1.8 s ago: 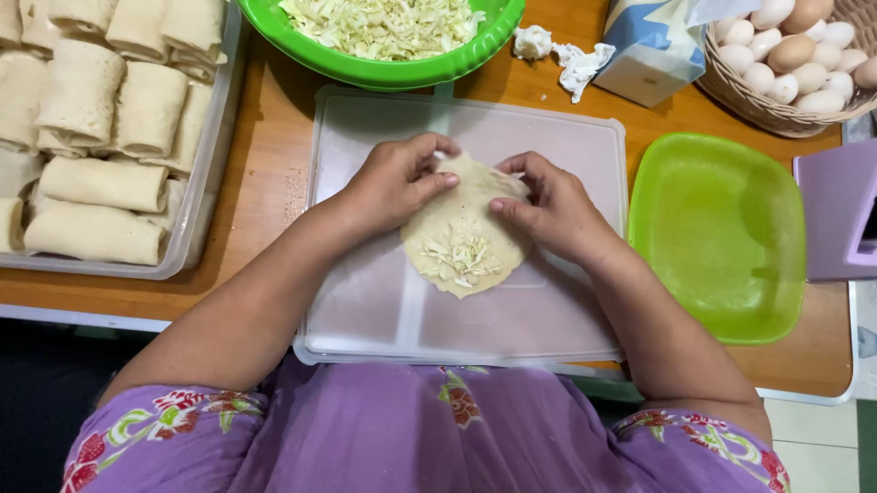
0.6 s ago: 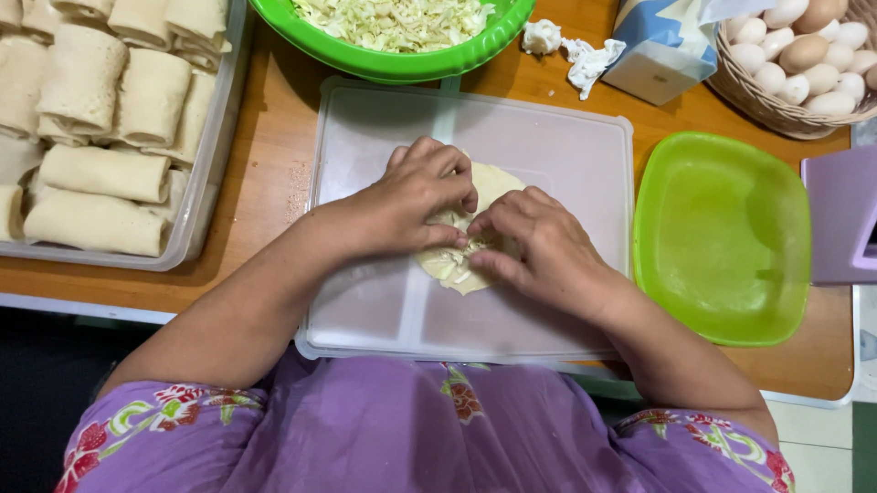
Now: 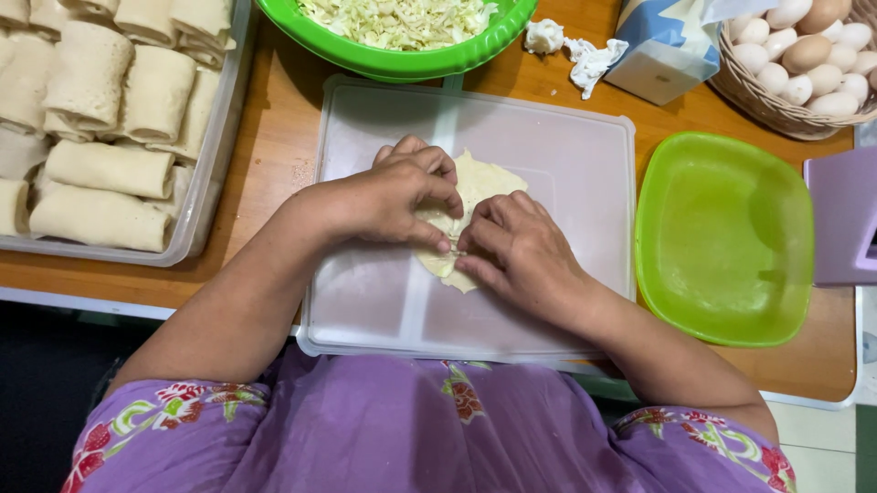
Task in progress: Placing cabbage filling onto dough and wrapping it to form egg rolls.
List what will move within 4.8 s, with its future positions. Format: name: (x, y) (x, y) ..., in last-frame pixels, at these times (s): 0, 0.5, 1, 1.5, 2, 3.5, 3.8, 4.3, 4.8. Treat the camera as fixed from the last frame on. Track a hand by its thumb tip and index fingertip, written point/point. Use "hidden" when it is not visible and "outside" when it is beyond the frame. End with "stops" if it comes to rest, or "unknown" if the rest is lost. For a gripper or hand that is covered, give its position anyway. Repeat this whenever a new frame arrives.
left hand: (441, 256)/(453, 219) (443, 288)/(467, 227) (443, 285)/(466, 233) (456, 268)/(467, 237) (444, 248)/(442, 227) (450, 256)/(471, 232) (457, 250)/(459, 238) (466, 251)/(461, 232) (465, 245)/(466, 228)
right hand: (460, 266)/(466, 246) (503, 252)/(503, 233) (498, 277)/(507, 258) (483, 266)/(496, 237) (470, 253)/(478, 236) (466, 285)/(477, 278) (480, 257)/(486, 249) (485, 231)/(484, 223) (483, 236)/(477, 214)

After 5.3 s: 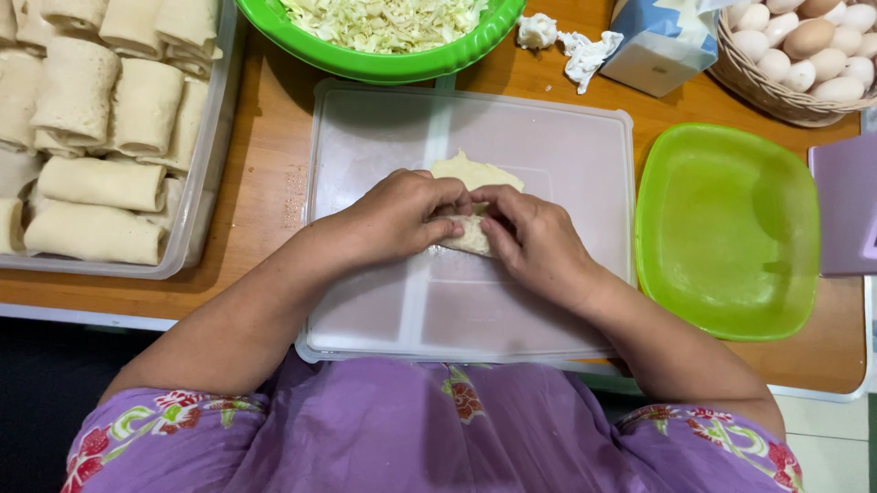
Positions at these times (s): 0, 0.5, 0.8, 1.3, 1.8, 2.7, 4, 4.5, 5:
left hand: (463, 231)/(462, 213) (460, 222)/(462, 199) (462, 249)/(478, 244) (463, 248)/(494, 241) (468, 261)/(496, 255) (476, 291)/(496, 256) (480, 236)/(509, 203) (482, 232)/(492, 229) (483, 237)/(478, 244)
right hand: (483, 222)/(478, 195) (484, 222)/(478, 196) (487, 220)/(487, 197) (516, 233)/(511, 224) (518, 278)/(516, 252) (513, 281)/(520, 251) (497, 257)/(500, 254) (492, 258)/(497, 255) (488, 263)/(486, 248)

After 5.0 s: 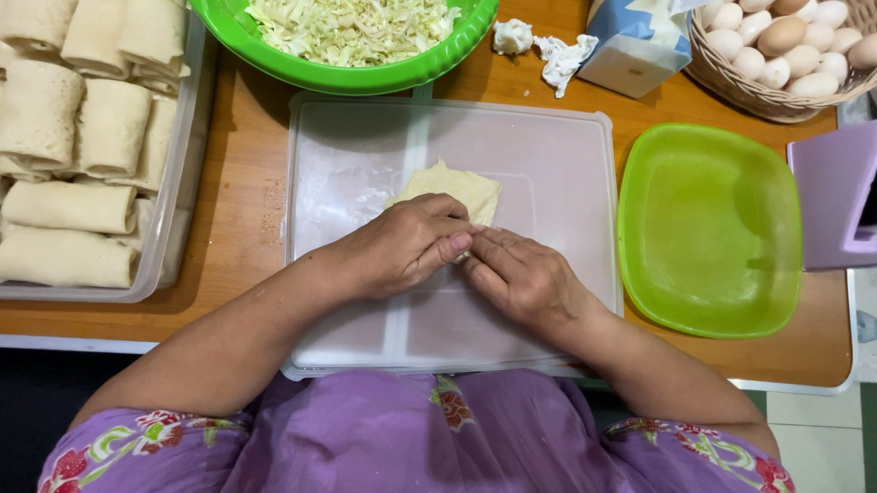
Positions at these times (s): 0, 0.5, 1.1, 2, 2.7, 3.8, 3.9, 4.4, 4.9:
left hand: (469, 243)/(465, 250) (461, 243)/(477, 204) (453, 285)/(464, 255) (462, 292)/(469, 255) (414, 256)/(426, 224) (412, 252)/(415, 246) (415, 258)/(430, 242) (427, 252)/(440, 243) (432, 258)/(444, 248)
right hand: (475, 269)/(472, 255) (468, 260)/(470, 245) (469, 263)/(476, 235) (479, 251)/(486, 200) (479, 258)/(472, 249) (443, 271)/(433, 239) (449, 271)/(439, 235) (477, 239)/(468, 198) (477, 234)/(466, 197)

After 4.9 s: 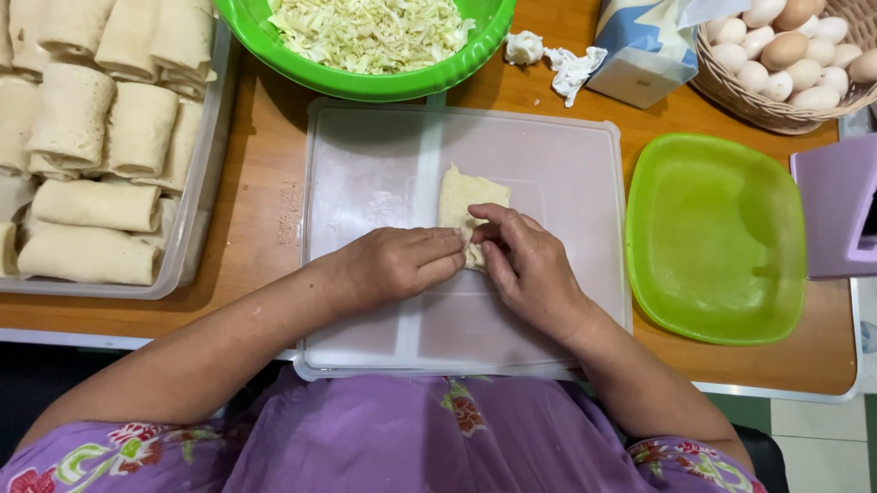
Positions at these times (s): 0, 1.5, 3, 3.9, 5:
left hand: (442, 267)/(453, 256) (453, 254)/(460, 239) (435, 283)/(449, 242) (455, 236)/(461, 218) (454, 238)/(465, 207)
right hand: (485, 243)/(476, 207) (496, 227)/(491, 208) (475, 263)/(473, 227) (484, 236)/(477, 221) (482, 236)/(482, 214)

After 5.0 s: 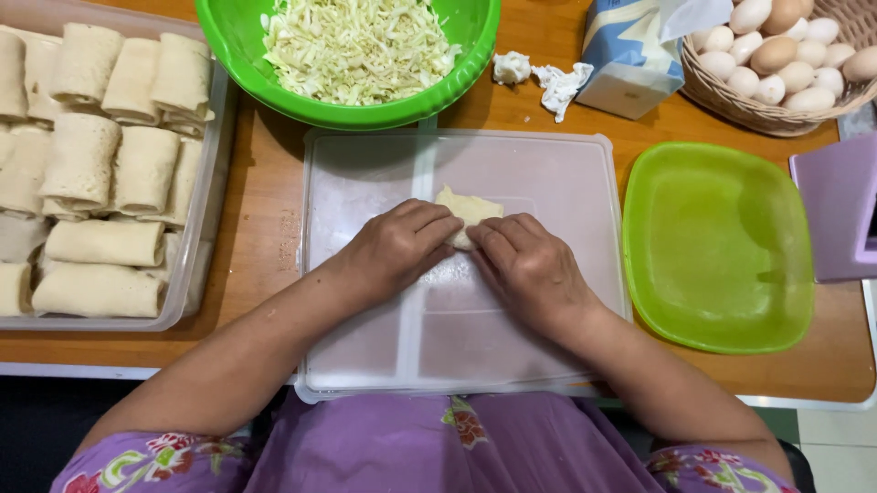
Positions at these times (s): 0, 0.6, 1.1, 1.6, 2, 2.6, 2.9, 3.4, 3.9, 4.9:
dough wrapper with cabbage filling: (467, 219) (463, 212) (461, 209) (462, 195) (462, 215) (464, 202) (457, 196) (456, 199) (454, 197) (462, 198)
left hand: (451, 254)/(459, 224) (451, 197)/(449, 195) (447, 203)/(458, 193) (456, 207)/(456, 175) (453, 205)/(450, 192) (441, 216)/(455, 186) (447, 213)/(450, 184) (445, 216)/(450, 193) (449, 221)/(459, 168) (447, 208)/(448, 179)
right hand: (477, 251)/(475, 230) (478, 203)/(477, 197) (480, 209)/(478, 200) (479, 208)/(475, 177) (475, 211)/(475, 199) (463, 239)/(460, 170) (464, 219)/(458, 186) (462, 218)/(458, 188) (467, 213)/(464, 185) (491, 192)/(484, 164)

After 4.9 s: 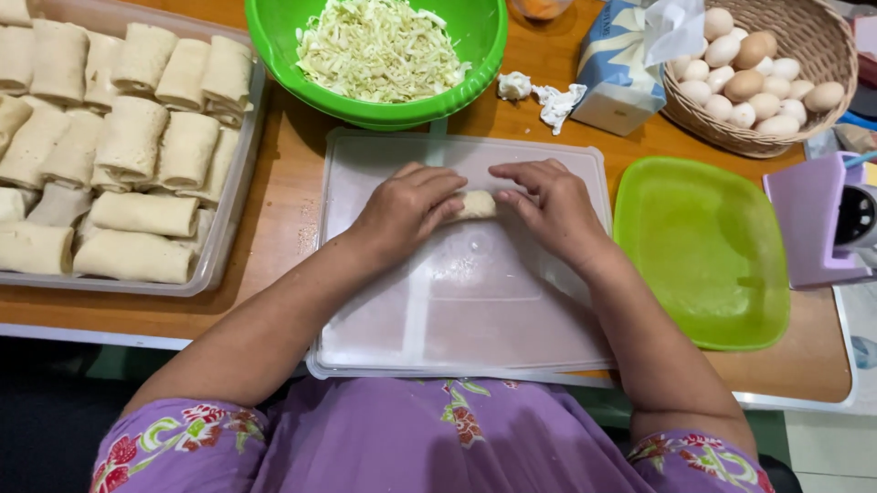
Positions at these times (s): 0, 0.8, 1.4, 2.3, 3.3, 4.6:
larger crumpled white tissue: (558, 104) (543, 96) (517, 122) (482, 171) (515, 206) (405, 320)
left hand: (460, 209)/(462, 183) (457, 217)/(471, 184) (438, 167)/(448, 127) (456, 186)/(465, 163) (458, 246)/(467, 177) (437, 173)/(446, 159)
right hand: (500, 197)/(494, 171) (543, 107)/(540, 86) (527, 126)/(524, 111) (496, 165)/(491, 156) (531, 211)/(526, 206) (428, 315)/(404, 309)

